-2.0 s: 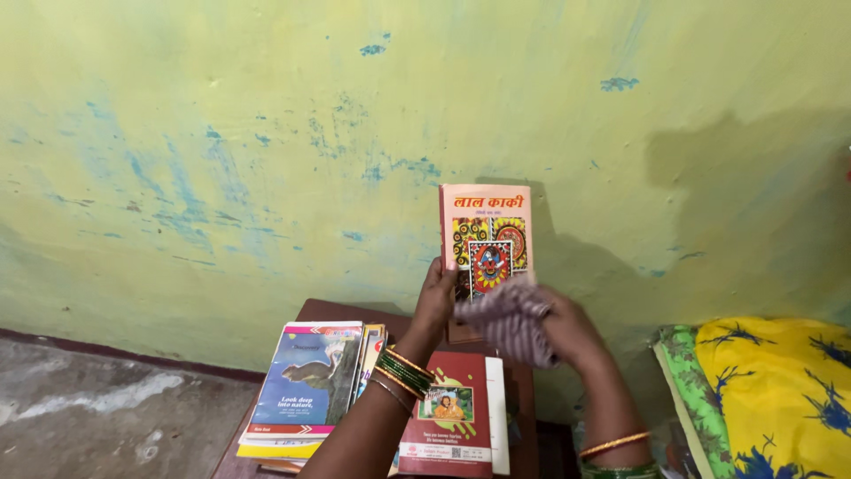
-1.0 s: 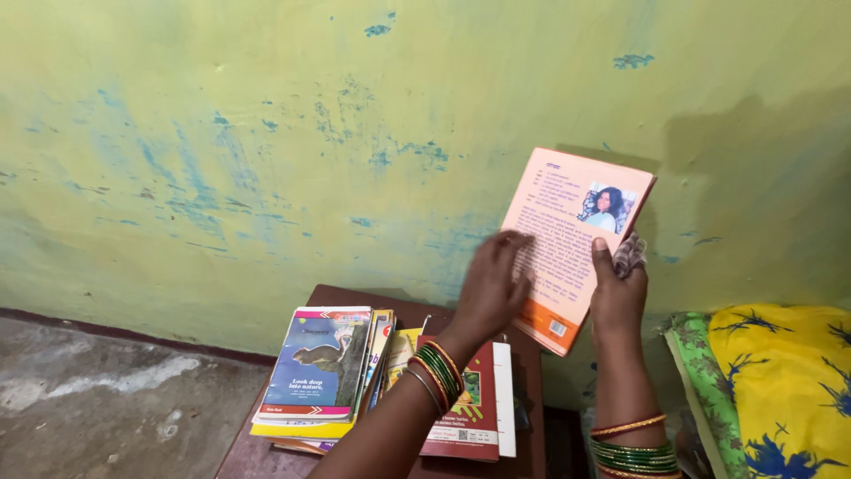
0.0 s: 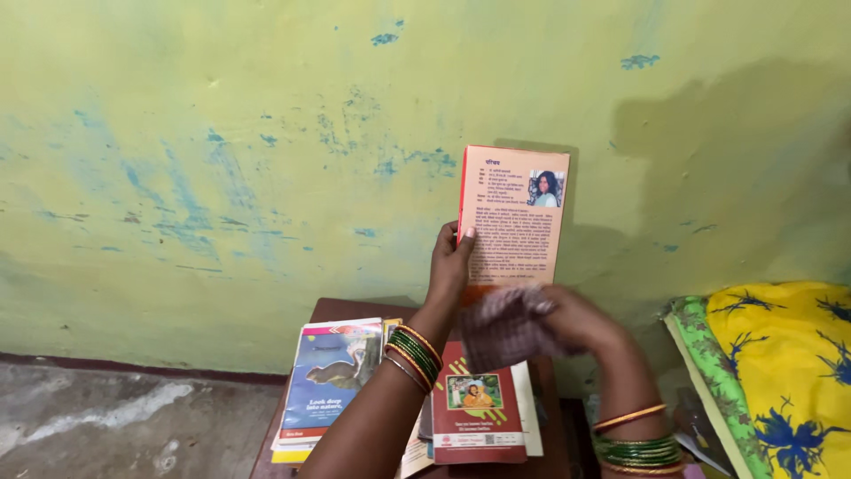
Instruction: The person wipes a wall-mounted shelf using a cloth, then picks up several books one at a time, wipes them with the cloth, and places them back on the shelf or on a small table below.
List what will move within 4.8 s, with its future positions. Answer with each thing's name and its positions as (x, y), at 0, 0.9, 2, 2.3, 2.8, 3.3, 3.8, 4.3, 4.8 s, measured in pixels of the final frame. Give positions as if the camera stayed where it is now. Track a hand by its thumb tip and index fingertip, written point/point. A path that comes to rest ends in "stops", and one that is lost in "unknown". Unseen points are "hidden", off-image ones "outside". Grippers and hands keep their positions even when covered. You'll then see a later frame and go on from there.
peach hardcover book with folk-art cover: (512, 232) (483, 240) (502, 261) (512, 256) (527, 250) (522, 258) (492, 256) (457, 281) (442, 299)
purple checked cloth: (508, 327) (635, 159) (484, 358) (799, 214) (535, 303) (528, 342) (752, 212) (477, 359) (471, 381)
left hand: (472, 228)/(474, 226) (447, 236)/(456, 230) (466, 249)/(476, 243) (472, 248)/(481, 241) (484, 252)/(490, 244) (481, 258)/(485, 249) (455, 256)/(462, 247) (435, 276)/(435, 270) (424, 289)/(423, 286)
right hand: (542, 302)/(528, 298) (653, 229)/(653, 225) (527, 331)/(522, 320) (776, 276)/(805, 256) (588, 302)/(570, 288) (561, 321)/(541, 302) (694, 226)/(702, 208) (499, 349)/(488, 351) (485, 360)/(488, 343)

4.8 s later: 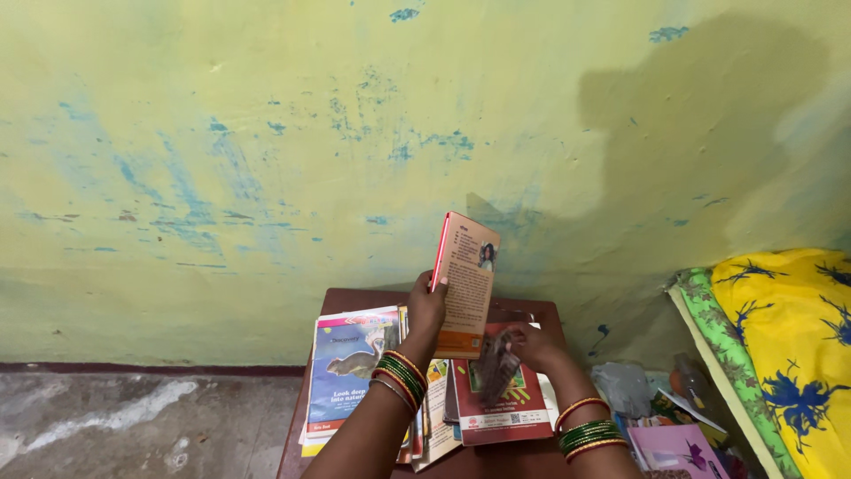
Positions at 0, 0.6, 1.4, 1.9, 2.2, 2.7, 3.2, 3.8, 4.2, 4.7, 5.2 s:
peach hardcover book with folk-art cover: (464, 286) (540, 260) (613, 269) (712, 202) (778, 184) outside outside outside outside outside outside
left hand: (446, 278)/(444, 275) (519, 292)/(512, 272) (558, 256)/(551, 231) (640, 168)/(629, 167) (707, 146)/(697, 149) (826, 159)/(816, 164) outside outside outside outside outside
right hand: (504, 342)/(505, 325) (524, 263)/(534, 259) (643, 247)/(625, 239) (790, 175)/(741, 179) outside/(828, 160) outside outside outside outside outside outside

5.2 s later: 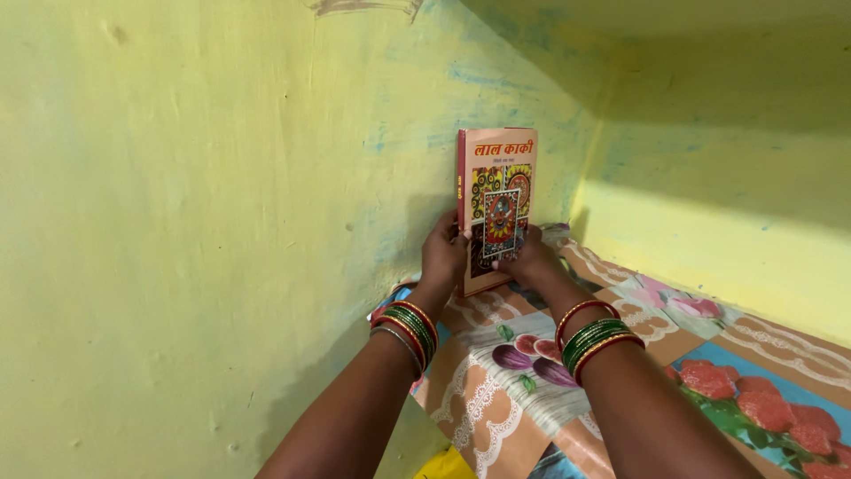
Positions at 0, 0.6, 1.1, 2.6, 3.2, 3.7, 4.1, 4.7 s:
peach hardcover book with folk-art cover: (497, 210) (497, 215) (496, 216) (454, 266) hidden hidden hidden hidden
left hand: (470, 231)/(464, 211) (476, 236)/(468, 219) (475, 259)/(468, 254) outside/(106, 435) unknown
right hand: (494, 266)/(527, 229) (493, 283)/(519, 239) (491, 290)/(519, 246) (423, 423)/(473, 392) outside outside outside outside

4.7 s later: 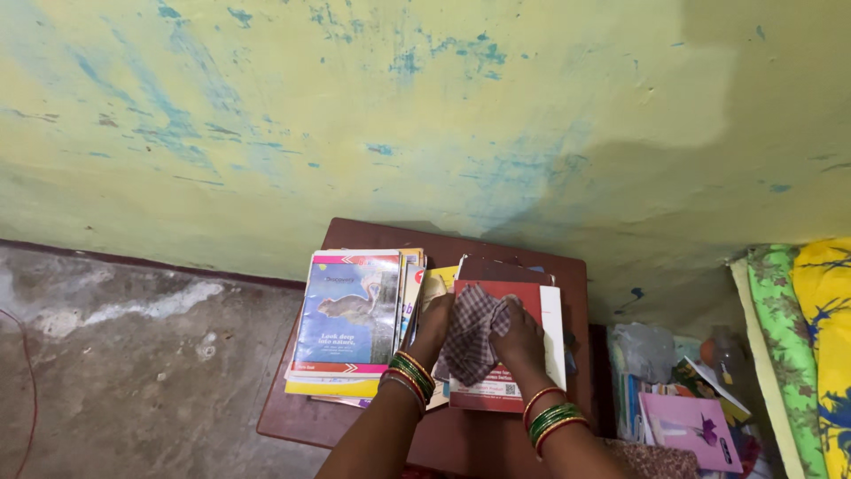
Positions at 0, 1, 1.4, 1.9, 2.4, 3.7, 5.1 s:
purple checked cloth: (475, 333) (494, 336) (507, 333) (519, 311) outside hidden hidden
red notebook with cartoon lion cover: (496, 346) (497, 347) (499, 346) (505, 326) (526, 243) (590, 143) (605, 179)
left hand: (447, 291)/(456, 298) (443, 299)/(451, 309) (446, 325)/(455, 334) (475, 318)/(477, 310) (489, 234)/(488, 218) (521, 130)/(532, 129) (538, 160)/(548, 162)
right hand: (493, 337)/(511, 300) (521, 345)/(536, 324) (535, 340)/(550, 332) (544, 313)/(550, 313) (830, 140)/outside outside outside

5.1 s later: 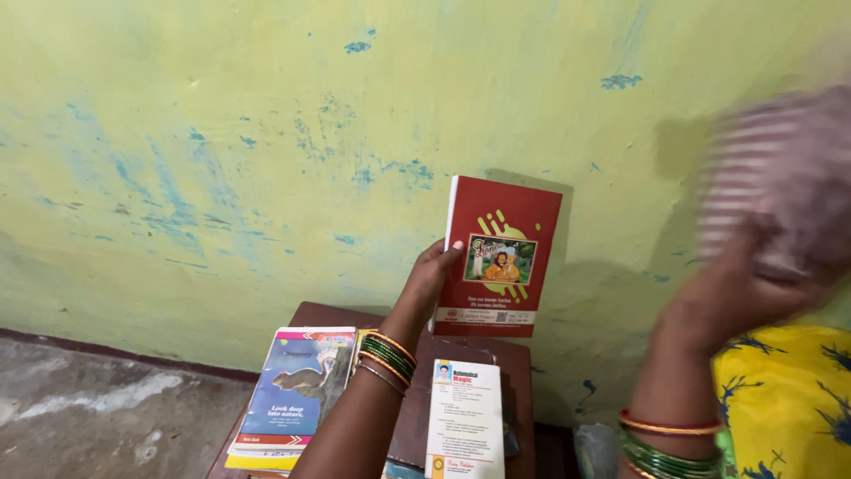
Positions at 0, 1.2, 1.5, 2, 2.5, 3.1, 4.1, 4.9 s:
purple checked cloth: (778, 180) (550, 253) (740, 217) (769, 176) (521, 291) (507, 320) (516, 272) (576, 298)
left hand: (461, 244)/(471, 246) (465, 242)/(477, 242) (468, 243)/(480, 243) (463, 250)/(473, 249) (458, 249)/(469, 250) (453, 242)/(465, 240) (435, 239)/(449, 232) (447, 260)/(461, 262)
right hand: (722, 219)/(786, 204) (587, 283)/(593, 247) (660, 247)/(687, 240) (736, 226)/(782, 218) (556, 296)/(559, 274) (544, 312)/(528, 295) (551, 269)/(541, 243) (604, 256)/(572, 248)

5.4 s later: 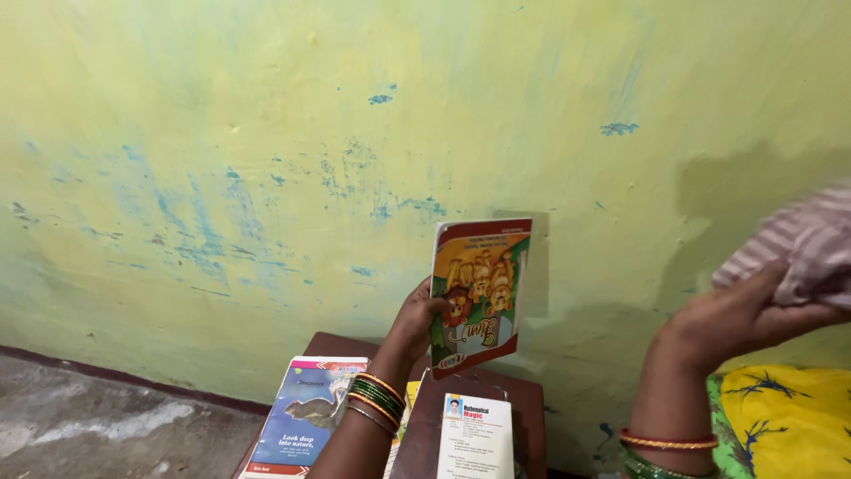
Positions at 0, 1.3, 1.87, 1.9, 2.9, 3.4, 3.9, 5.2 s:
purple checked cloth: (795, 246) (737, 200) (607, 205) (666, 179) (481, 285) (723, 239) (580, 201) (575, 239)
red notebook with cartoon lion cover: (479, 295) (469, 267) (460, 251) (462, 252) (479, 278) (476, 266) (482, 257) (484, 259)
left hand: (450, 306)/(458, 283) (437, 270)/(447, 253) (432, 275)/(440, 271) (434, 275)/(442, 270) (438, 254)/(461, 256) (432, 240)/(456, 241) (444, 220)/(470, 224) (445, 223)/(470, 227)
right hand: (773, 262)/outside (688, 245)/(737, 222) (634, 234)/(642, 203) (662, 238)/(683, 212) (528, 310)/(518, 285) (649, 235)/(680, 225) (608, 237)/(615, 195) (613, 252)/(597, 237)

